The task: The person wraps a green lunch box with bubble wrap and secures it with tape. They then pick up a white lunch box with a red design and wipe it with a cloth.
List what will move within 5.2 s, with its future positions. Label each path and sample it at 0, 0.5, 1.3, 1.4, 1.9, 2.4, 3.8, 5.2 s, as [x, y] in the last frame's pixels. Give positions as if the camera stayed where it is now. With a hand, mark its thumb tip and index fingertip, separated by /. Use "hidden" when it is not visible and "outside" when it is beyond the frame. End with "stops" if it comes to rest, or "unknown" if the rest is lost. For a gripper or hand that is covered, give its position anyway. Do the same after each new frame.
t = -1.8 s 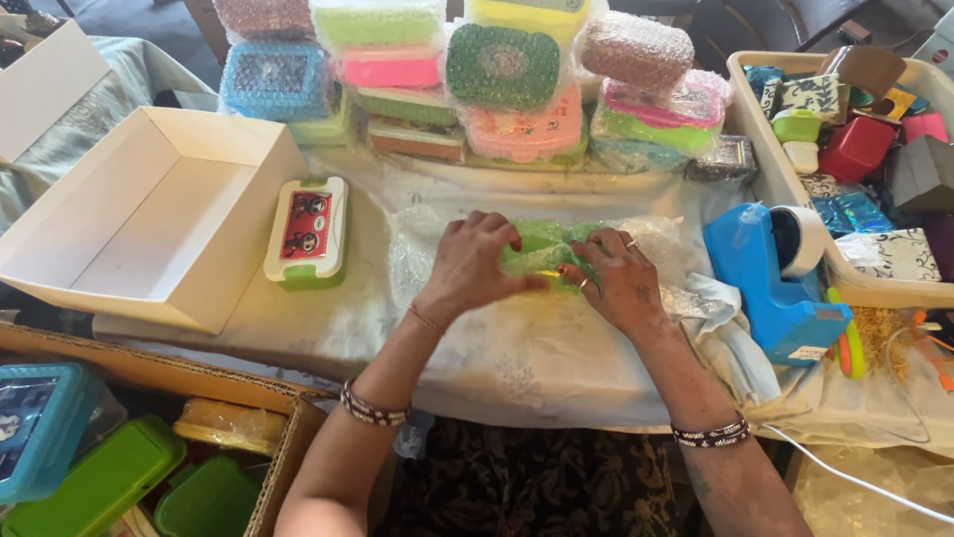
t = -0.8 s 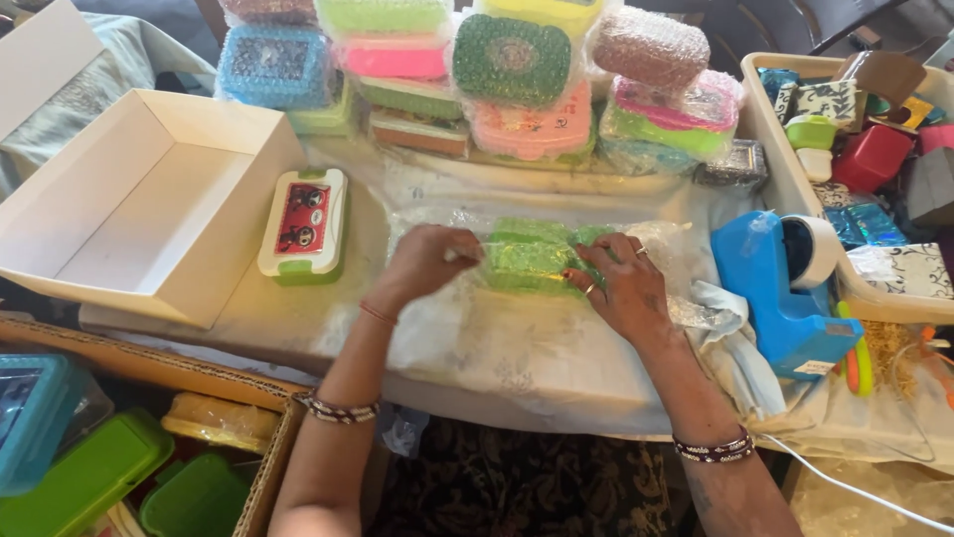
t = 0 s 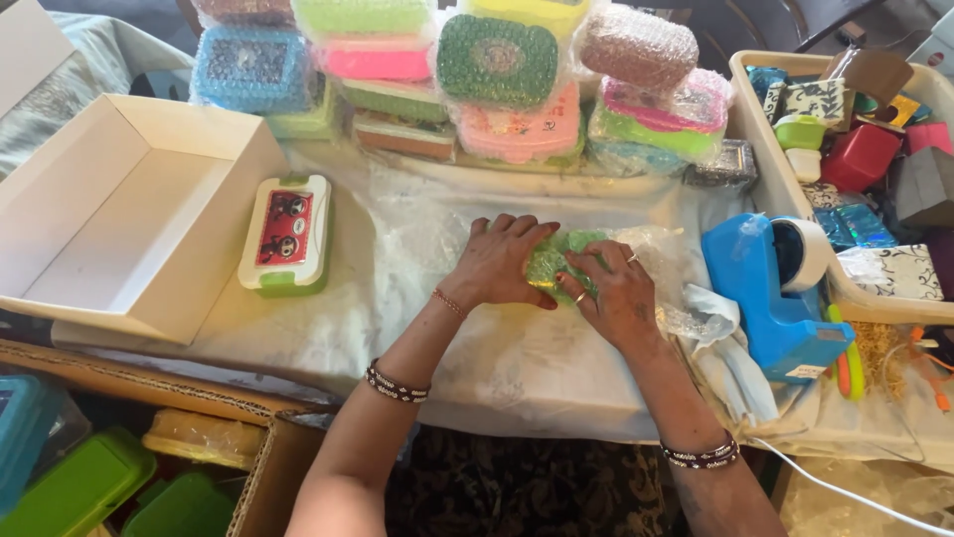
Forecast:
green lunch box: [549, 263] [560, 244] [567, 241] [568, 241] [570, 241] [569, 243] [570, 241] [578, 243]
clear bubble wrap sheet: [549, 263] [557, 244] [564, 241] [565, 241] [567, 241] [569, 243] [570, 241] [578, 243]
strip of clear tape: hidden hidden hidden hidden hidden hidden [855, 312] [747, 336]
left hand: [550, 311]/[553, 227] [571, 287]/[567, 209] [563, 241]/[560, 226] [564, 240]/[560, 226] [565, 241]/[562, 227] [565, 238]/[561, 227] [565, 238]/[562, 225] [575, 239]/[571, 226]
right hand: [562, 278]/[568, 256] [584, 245]/[587, 231] [722, 220]/[731, 204] [694, 230]/[702, 214] [643, 244]/[643, 242] [751, 210]/[753, 208] [898, 307]/[894, 309] [765, 345]/[766, 345]

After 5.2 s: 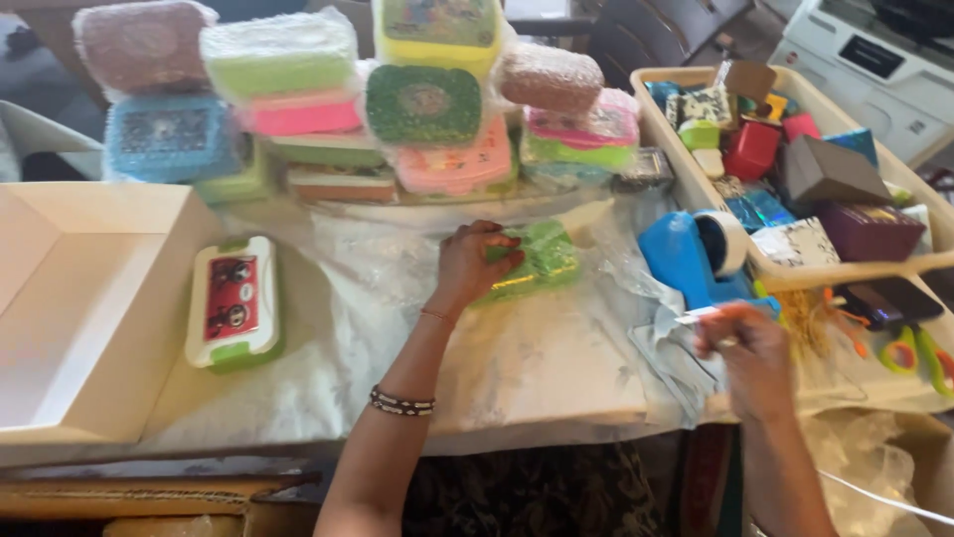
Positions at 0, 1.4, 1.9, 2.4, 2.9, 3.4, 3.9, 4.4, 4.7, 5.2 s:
strip of clear tape: [690, 318] [515, 242] [526, 231] [509, 206] [510, 219] [517, 238] [518, 248] [517, 254] stops
left hand: [519, 256]/[513, 244] [508, 257]/[510, 233] [514, 255]/[502, 223] [515, 253]/[499, 238] [514, 252]/[496, 219] [514, 254]/[506, 229] [505, 250]/[509, 231] stops
right hand: [707, 323]/[708, 323] [519, 239]/[518, 256] [534, 222]/[534, 239] [511, 168]/[510, 184] [523, 209]/[522, 224] [524, 236]/[526, 245] [521, 246]/[527, 259] [522, 254]/[535, 267] [524, 249]/[534, 266] [519, 264]/[539, 280]

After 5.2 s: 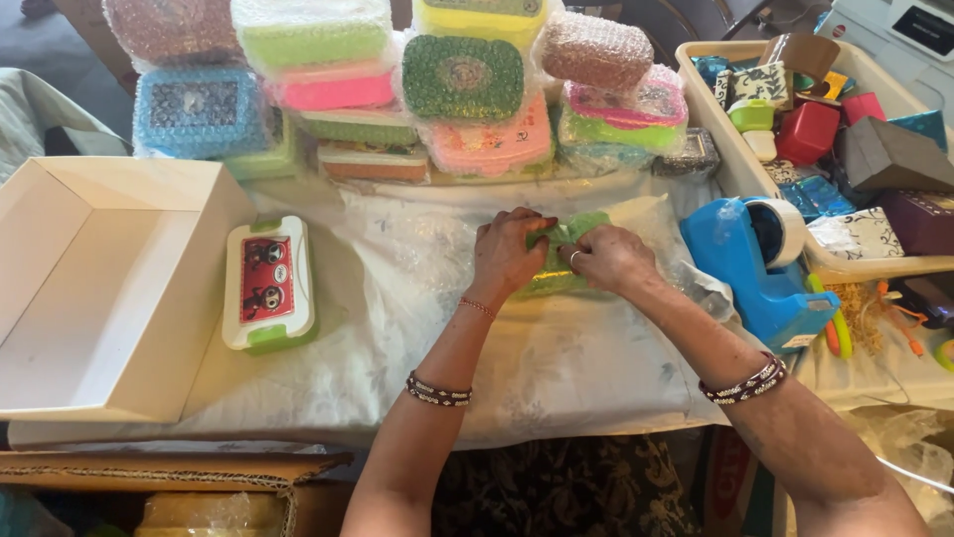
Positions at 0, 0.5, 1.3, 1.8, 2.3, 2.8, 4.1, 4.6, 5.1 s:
green lunch box: [558, 255] [564, 254] [564, 204] [572, 181] [624, 169] [619, 185] [550, 211] [548, 212] [559, 207]
clear bubble wrap sheet: [555, 254] [561, 252] [574, 197] [584, 166] [592, 176] [612, 190] [555, 202] [551, 205] [562, 195]
left hand: [544, 241]/[554, 223] [555, 244]/[554, 225] [562, 257]/[537, 190] [566, 232]/[521, 168] [474, 206]/[472, 191] [583, 256]/[568, 190] [566, 237]/[502, 187] [556, 222]/[523, 204] [562, 224]/[531, 197]
right hand: [563, 256]/[581, 273] [577, 273]/[592, 285] [587, 289]/[587, 299] [570, 211]/[578, 192] [660, 179]/[633, 168] [653, 188]/[626, 178] [582, 221]/[569, 197] [564, 233]/[561, 201] [569, 227]/[564, 202]

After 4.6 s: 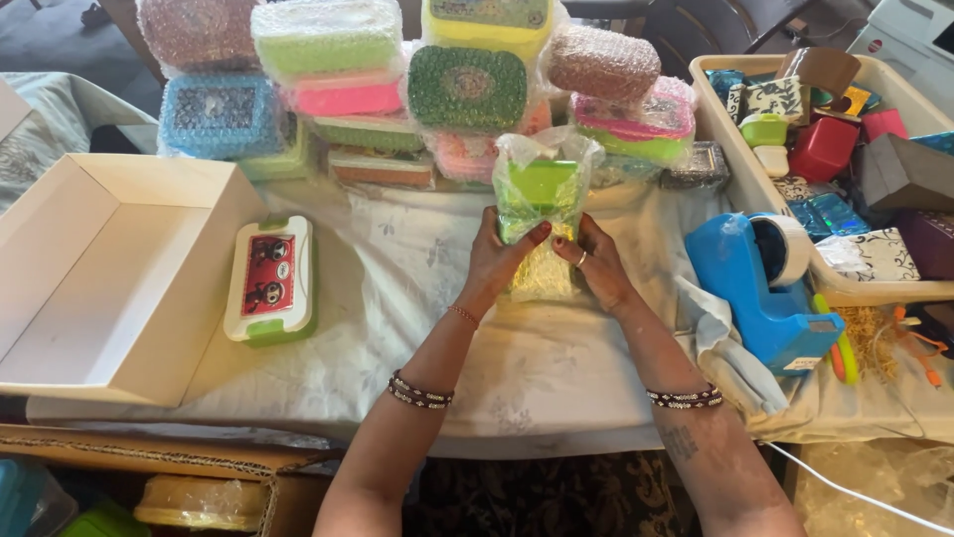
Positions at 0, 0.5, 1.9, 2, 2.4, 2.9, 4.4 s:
green lunch box: [541, 221] [551, 215] [554, 224] [559, 223] [560, 222] [557, 223] [551, 223]
clear bubble wrap sheet: [544, 213] [554, 203] [560, 208] [564, 206] [565, 206] [560, 207] [555, 207]
strip of clear tape: hidden hidden hidden hidden hidden [796, 295] [828, 350]
left hand: [548, 230]/[517, 212] [551, 233]/[523, 205] [557, 239]/[539, 211] [559, 240]/[539, 211] [562, 243]/[538, 213] [562, 241]/[539, 210] [551, 239]/[528, 210]
right hand: [555, 242]/[555, 210] [560, 236]/[559, 211] [650, 287]/[665, 269] [725, 306]/[736, 296] [814, 303]/[829, 311] [811, 297]/[812, 297] [845, 353]/[859, 363]

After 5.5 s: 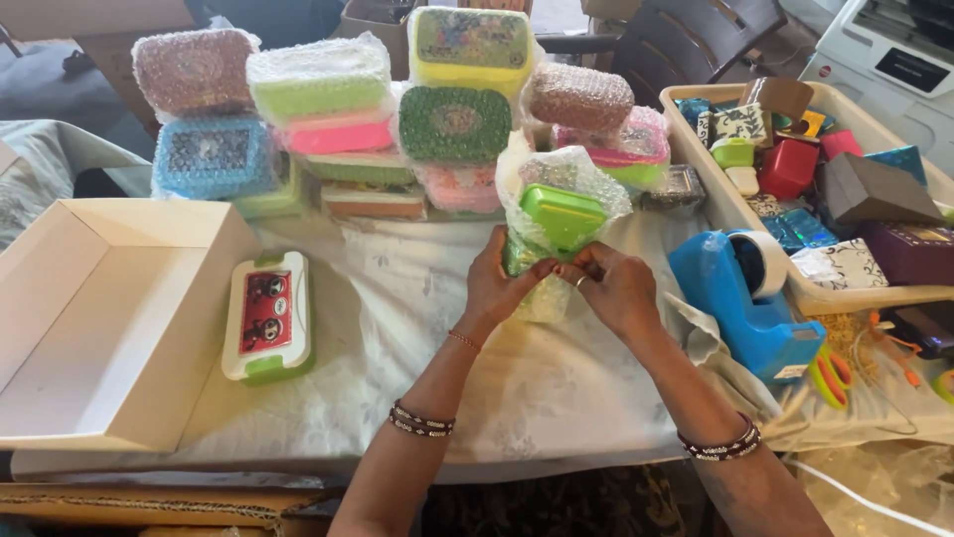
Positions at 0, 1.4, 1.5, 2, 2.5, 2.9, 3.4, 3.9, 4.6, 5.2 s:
green lunch box: [550, 243] [523, 238] [514, 233] [497, 216] [562, 250] [562, 273] [544, 221] [557, 228] stops
clear bubble wrap sheet: [555, 228] [521, 222] [507, 215] [483, 202] [525, 260] [543, 290] [540, 242] [560, 245] stops
strip of clear tape: [555, 267] [549, 253] [544, 250] hidden hidden hidden hidden hidden hidden hidden
left hand: [554, 262]/[526, 233] [526, 241]/[501, 224] [513, 233]/[490, 215] [482, 220]/[471, 206] [509, 272]/[516, 234] [524, 254]/[542, 237] [514, 242]/[510, 211] [538, 263]/[529, 227] [540, 258]/[525, 226] [541, 265]/[523, 219]
right hand: [560, 272]/[581, 270] [564, 251]/[563, 251] [564, 248]/[557, 252] [539, 258]/[533, 240] [631, 225]/[610, 220] [611, 227]/[604, 215] [585, 241]/[588, 221] [582, 240]/[585, 223] [577, 250]/[578, 223] [570, 262]/[577, 224]

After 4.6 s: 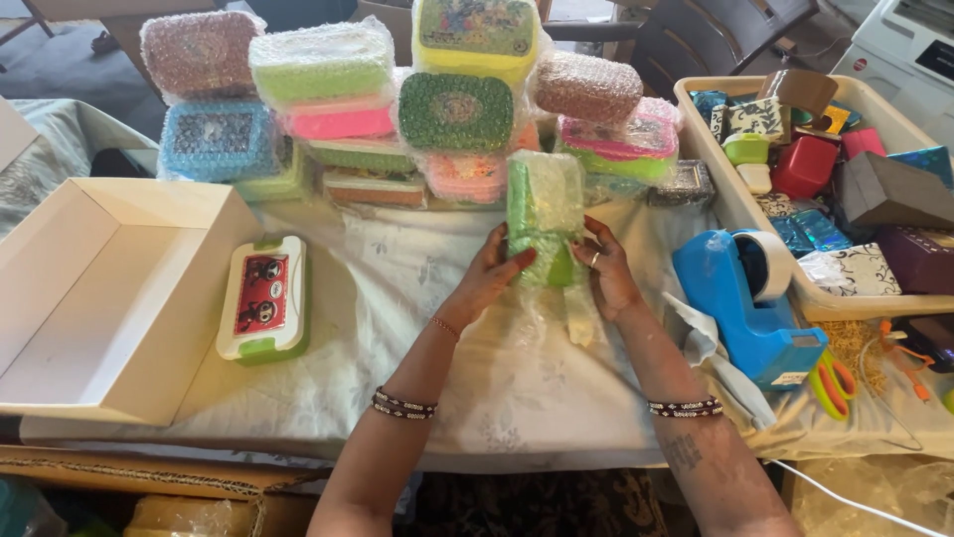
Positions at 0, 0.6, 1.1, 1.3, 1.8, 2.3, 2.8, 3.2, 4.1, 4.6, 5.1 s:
green lunch box: [544, 219] [552, 221] [543, 217] [542, 218] [547, 218] [549, 216] [550, 215] [555, 209] [557, 208] [543, 209] [528, 204]
clear bubble wrap sheet: [547, 237] [550, 242] [543, 238] [544, 237] [547, 237] [549, 238] [553, 234] [557, 228] [562, 226] [548, 227] [533, 221]
left hand: [534, 255]/[522, 221] [535, 262]/[519, 214] [526, 244]/[504, 207] [530, 244]/[502, 209] [544, 260]/[507, 203] [537, 252]/[504, 200] [544, 275]/[509, 204] [547, 268]/[518, 200] [550, 289]/[546, 292] [545, 271]/[532, 233] [530, 263]/[487, 201]
right hand: [575, 247]/[578, 219] [568, 259]/[577, 220] [561, 246]/[574, 214] [570, 242]/[574, 215] [566, 255]/[572, 219] [571, 243]/[571, 218] [567, 251]/[571, 218] [567, 244]/[573, 216] [589, 229]/[582, 217] [570, 241]/[576, 211] [561, 245]/[569, 208]

